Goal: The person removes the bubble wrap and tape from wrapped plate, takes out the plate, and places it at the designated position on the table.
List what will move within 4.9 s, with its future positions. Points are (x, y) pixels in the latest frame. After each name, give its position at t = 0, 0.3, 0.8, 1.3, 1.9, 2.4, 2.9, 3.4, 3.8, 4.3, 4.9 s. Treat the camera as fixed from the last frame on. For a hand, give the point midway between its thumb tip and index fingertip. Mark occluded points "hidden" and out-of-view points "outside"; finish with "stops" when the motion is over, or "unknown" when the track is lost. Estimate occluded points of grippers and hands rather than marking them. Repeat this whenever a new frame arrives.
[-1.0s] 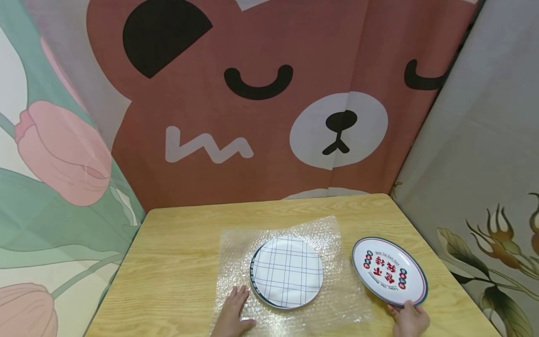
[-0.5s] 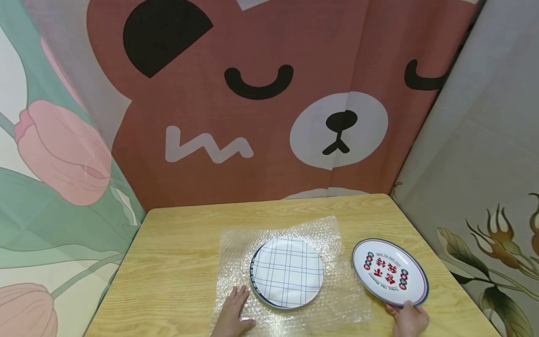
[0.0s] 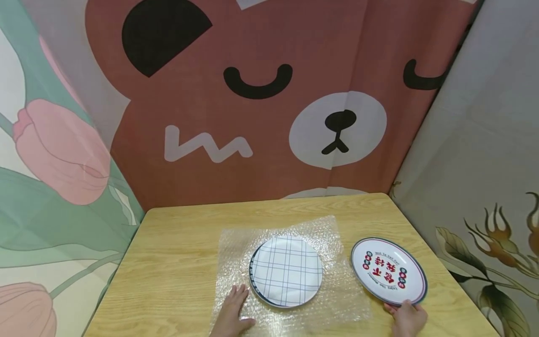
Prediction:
right hand: (414, 305) (415, 304) (415, 303) (419, 307) (404, 293) (387, 288) (377, 281) (368, 278) (365, 278) (361, 275) (350, 276)

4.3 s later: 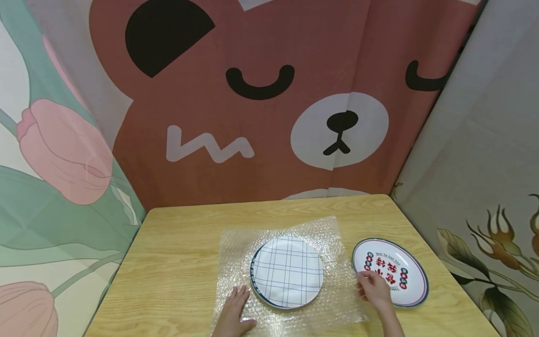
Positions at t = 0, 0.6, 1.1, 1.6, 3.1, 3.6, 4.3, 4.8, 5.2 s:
right hand: (362, 277) (352, 277) (344, 278) (340, 279) (325, 276) (326, 277) (325, 278) (327, 279) (331, 276)

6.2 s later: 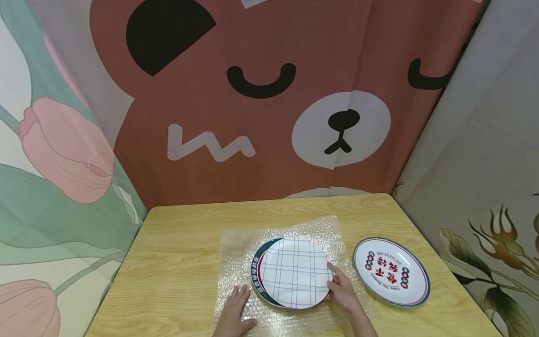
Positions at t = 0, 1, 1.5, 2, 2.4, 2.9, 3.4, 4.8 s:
white plate with blue grid pattern: (296, 272) (302, 266) (307, 264) (309, 263) (312, 263) (317, 261) (326, 259) (354, 259)
right hand: (330, 274) (337, 271) (342, 271) (346, 271) (347, 271) (352, 271) (363, 272) (389, 279)

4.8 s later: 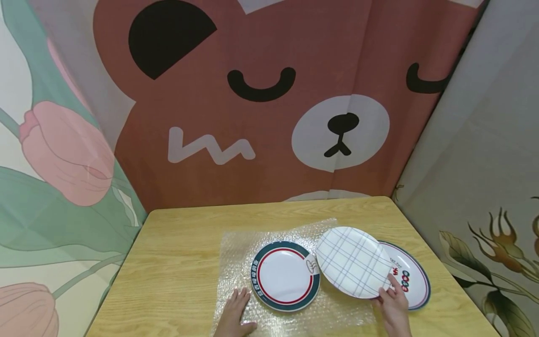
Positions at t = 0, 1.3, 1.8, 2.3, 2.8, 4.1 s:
white plate with blue grid pattern: (354, 262) (382, 267) (388, 269) (392, 271) (393, 275) (396, 276)
right hand: (389, 282) (413, 292) (422, 296) (424, 299) (425, 301) (424, 304)

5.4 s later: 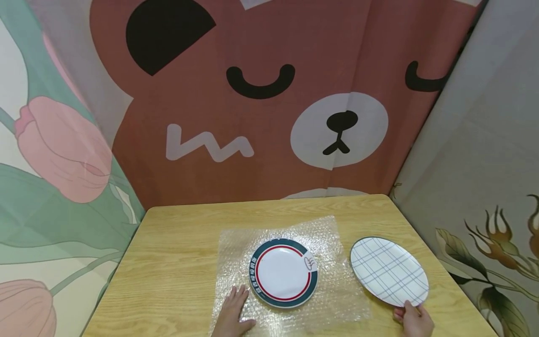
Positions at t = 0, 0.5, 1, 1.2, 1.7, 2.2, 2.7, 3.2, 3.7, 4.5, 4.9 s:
right hand: (417, 305) (414, 312) (408, 303) (406, 303) (395, 292) (386, 287) (377, 284) (368, 280) (362, 277) (352, 276) (348, 276)

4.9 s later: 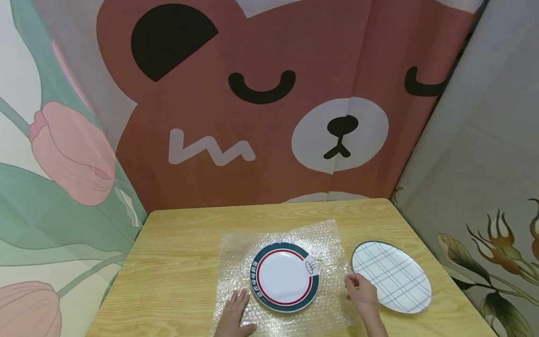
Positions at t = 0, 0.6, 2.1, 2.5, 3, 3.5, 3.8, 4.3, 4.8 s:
right hand: (350, 280) (347, 281) (330, 282) (325, 284) (322, 284) (319, 284) (318, 283) (317, 284) (314, 284)

